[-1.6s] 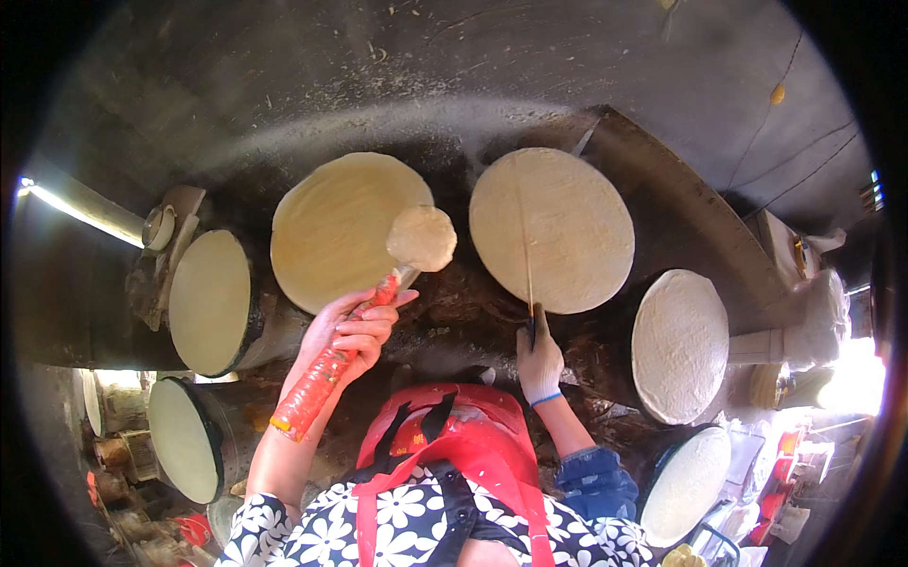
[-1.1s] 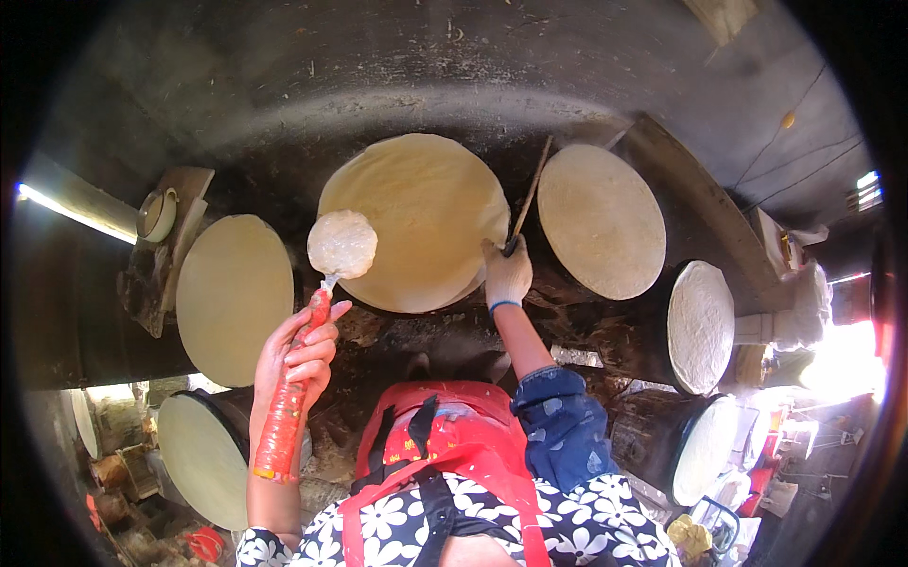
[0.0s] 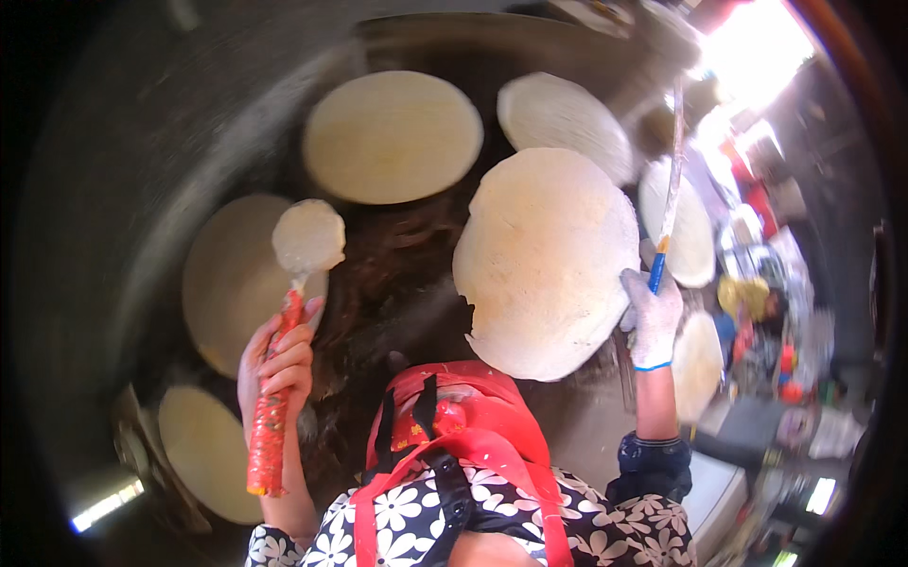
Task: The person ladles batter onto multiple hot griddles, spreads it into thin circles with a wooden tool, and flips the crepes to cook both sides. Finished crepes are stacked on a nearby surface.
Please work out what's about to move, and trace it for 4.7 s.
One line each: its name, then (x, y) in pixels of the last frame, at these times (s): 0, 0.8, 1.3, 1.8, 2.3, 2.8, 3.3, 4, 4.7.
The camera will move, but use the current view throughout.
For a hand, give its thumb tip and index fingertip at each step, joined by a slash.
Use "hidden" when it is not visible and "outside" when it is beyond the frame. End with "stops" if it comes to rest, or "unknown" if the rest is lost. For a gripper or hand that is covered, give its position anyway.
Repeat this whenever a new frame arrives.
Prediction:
metal ladle with red handle: (289, 322) (553, 261) (575, 275) (432, 317) (204, 384) (153, 391) (190, 301) (241, 259) (217, 272)
wooden spreader with blue handle: (672, 191) (688, 329) (680, 369) (627, 257) (302, 328) (261, 350) (298, 194) (305, 219) (288, 231)
large crepe with torn edge: (546, 262) (732, 367) (697, 371) (692, 348) stops
left hand: (274, 317)/(321, 297) (537, 246)/(573, 253) (562, 261)/(594, 263) (422, 287)/(458, 268) (190, 376)/(213, 344) (141, 384)/(158, 355) (184, 282)/(203, 272) (248, 269)/(227, 251) (223, 281)/(210, 270)
right hand: (631, 278)/(646, 257) (701, 392)/(714, 375) (664, 403)/(681, 396) (625, 328)/(639, 311) (359, 360)/(348, 334) (325, 332)/(295, 313) (345, 247)/(344, 216) (360, 280)/(357, 248) (335, 288)/(331, 257)

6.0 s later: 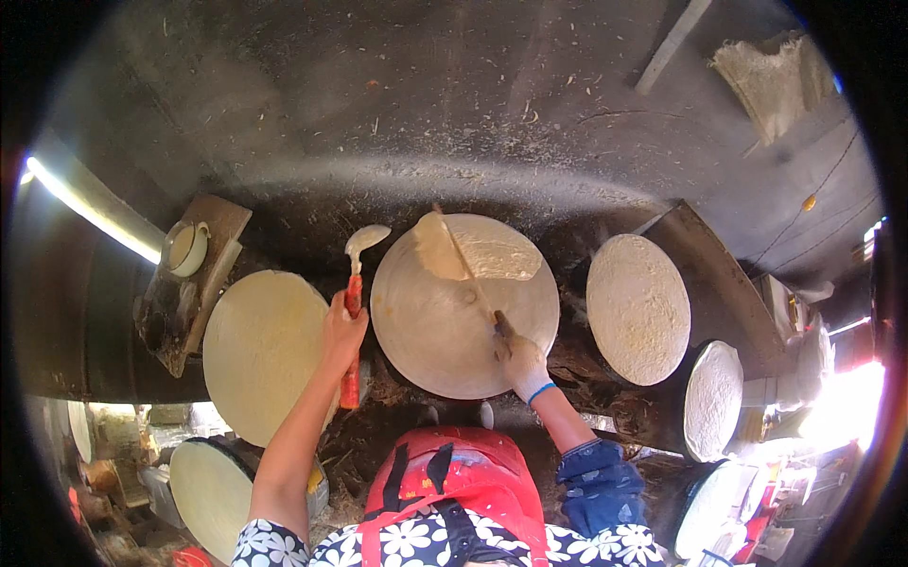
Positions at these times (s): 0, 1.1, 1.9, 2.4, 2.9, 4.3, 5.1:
metal ladle with red handle: (353, 301) (375, 387) (409, 446) (438, 454) (386, 435) (387, 434) (438, 419)
wooden spreader with blue handle: (470, 275) (467, 274) (452, 339) (443, 294) (430, 344) (457, 406) (532, 350)
left hand: (361, 310)/(347, 292) (379, 401)/(366, 377) (420, 458)/(408, 434) (450, 466)/(444, 444) (404, 455)/(390, 428) (401, 442)/(401, 428) (453, 420)/(449, 410)
right hand: (503, 340)/(508, 314) (508, 325)/(501, 295) (539, 342)/(516, 324) (525, 307)/(501, 287) (478, 413)/(480, 376) (509, 455)/(513, 422) (570, 411)/(573, 380)

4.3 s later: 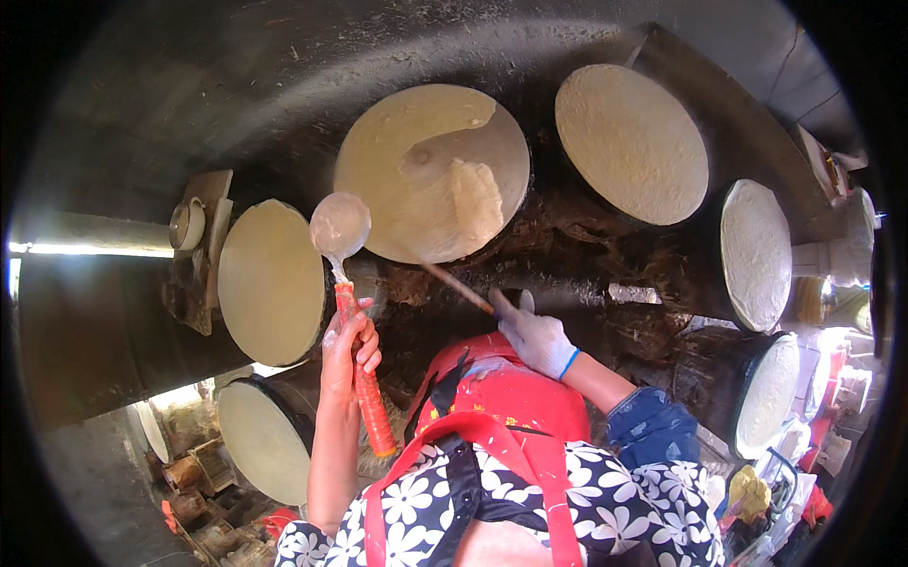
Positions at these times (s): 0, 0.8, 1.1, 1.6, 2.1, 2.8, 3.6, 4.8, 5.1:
metal ladle with red handle: (348, 309) (392, 281) (395, 282) (395, 281) (386, 295) (383, 297) (400, 273) (348, 287) (404, 279)
wooden spreader with blue handle: (443, 276) (518, 203) (490, 111) (491, 121) (496, 144) (433, 183) (441, 212) (454, 183) (590, 173)
left hand: (360, 314)/(366, 302) (407, 278)/(410, 272) (410, 283)/(412, 277) (410, 280)/(414, 273) (397, 300)/(407, 290) (381, 277)/(411, 293) (405, 246)/(408, 255) (343, 282)/(371, 275) (399, 266)/(434, 267)
right hand: (512, 324)/(509, 284) (579, 266)/(575, 230) (536, 174)/(536, 143) (512, 183)/(521, 148) (510, 227)/(525, 194) (488, 255)/(491, 215) (498, 269)/(491, 232) (480, 269)/(481, 253) (571, 257)/(596, 235)

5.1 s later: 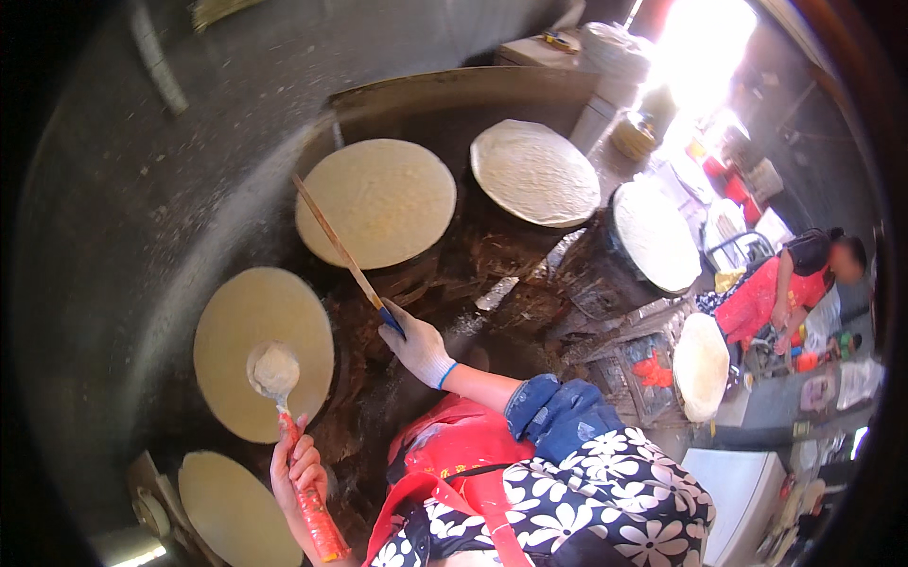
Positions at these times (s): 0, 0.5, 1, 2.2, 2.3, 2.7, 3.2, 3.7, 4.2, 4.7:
metal ladle with red handle: (292, 437) (406, 300) (451, 237) (513, 219) (531, 219) (600, 214) (628, 205) (604, 189) (606, 196) (637, 217)
wooden spreader with blue handle: (350, 261) (523, 185) (507, 146) (588, 140) (614, 133) (662, 223) (719, 257) (720, 224) (780, 267) (703, 319)
large round pale crepe: (535, 172) (535, 172) (535, 172) (567, 186) (599, 183) (641, 245) (645, 248) (663, 232) (738, 298) (710, 371)
left hand: (283, 431)/(302, 414) (392, 305)/(423, 288) (438, 240)/(467, 230) (497, 214)/(525, 215) (518, 215)/(542, 214) (592, 211)/(606, 212) (620, 197)/(634, 206) (595, 185)/(613, 193) (596, 189)/(616, 204) (631, 207)/(644, 224)
right hand: (388, 326)/(392, 296) (574, 234)/(567, 211) (576, 189)/(567, 163) (635, 175)/(627, 165) (666, 176)/(659, 166) (697, 262)/(694, 245) (700, 274)/(695, 284) (707, 245)/(711, 248) (773, 294)/(777, 294) (694, 369)/(707, 360)

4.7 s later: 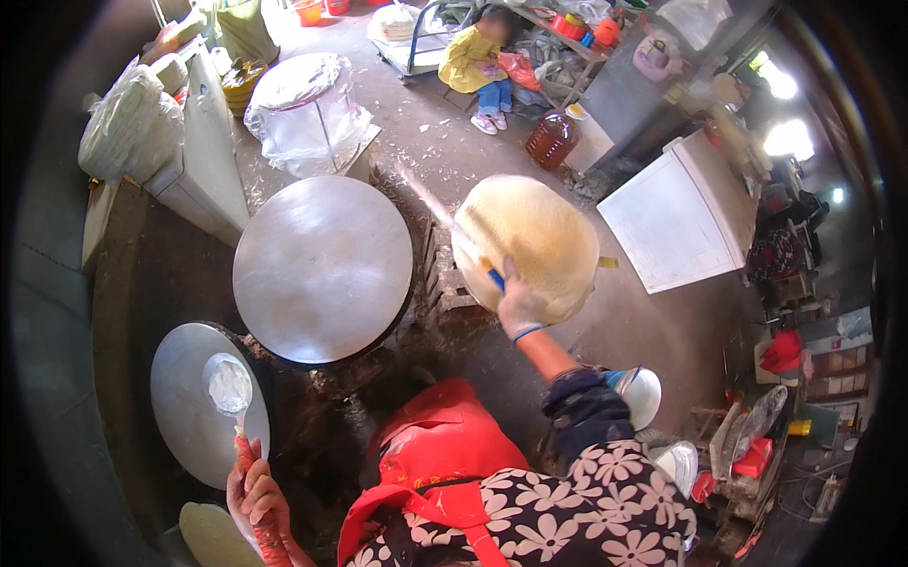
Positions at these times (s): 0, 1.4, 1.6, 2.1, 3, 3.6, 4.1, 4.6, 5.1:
metal ladle with red handle: (245, 456) outside outside (611, 486) (597, 506) (709, 558) (706, 552) outside outside
wooden spreader with blue handle: (451, 224) (364, 564) outside (604, 533) (599, 527) outside outside outside outside
large round pale crepe: (526, 247) hidden hidden hidden hidden hidden hidden hidden (478, 268)
left hand: (234, 468)/(255, 438) outside outside (616, 494)/(607, 487) (602, 508)/(593, 512) (716, 560)/(702, 566) (710, 558)/(696, 563) outside outside
right hand: (507, 283)/(509, 253) (407, 508)/(381, 510) outside (583, 540)/(584, 542) (591, 532)/(584, 523) outside outside outside (320, 532)/(316, 562)

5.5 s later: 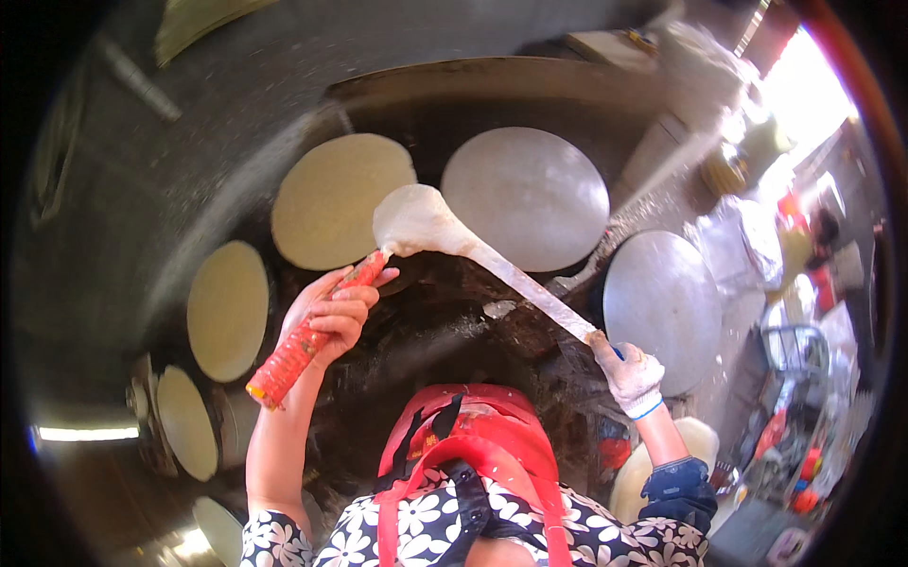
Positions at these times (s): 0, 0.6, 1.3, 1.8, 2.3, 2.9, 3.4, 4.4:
metal ladle with red handle: (355, 281) (544, 180) (519, 161) (513, 162) (471, 166) (444, 153) (424, 207) (438, 291)
wooden spreader with blue handle: (511, 275) (603, 245) (554, 195) (558, 202) (539, 178) (511, 183) (510, 203) (492, 220)
left hand: (345, 268)/(400, 269) (557, 167)/(560, 181) (516, 167)/(521, 157) (512, 168)/(517, 157) (466, 171)/(470, 163) (447, 161)/(448, 149) (423, 216)/(424, 198) (442, 304)/(439, 286)
right hand: (611, 356)/(596, 337) (577, 329)/(605, 304) (517, 249)/(541, 236) (519, 255)/(544, 245) (512, 236)/(534, 222) (528, 260)/(536, 229) (540, 278)/(545, 247) (573, 271)/(562, 243)

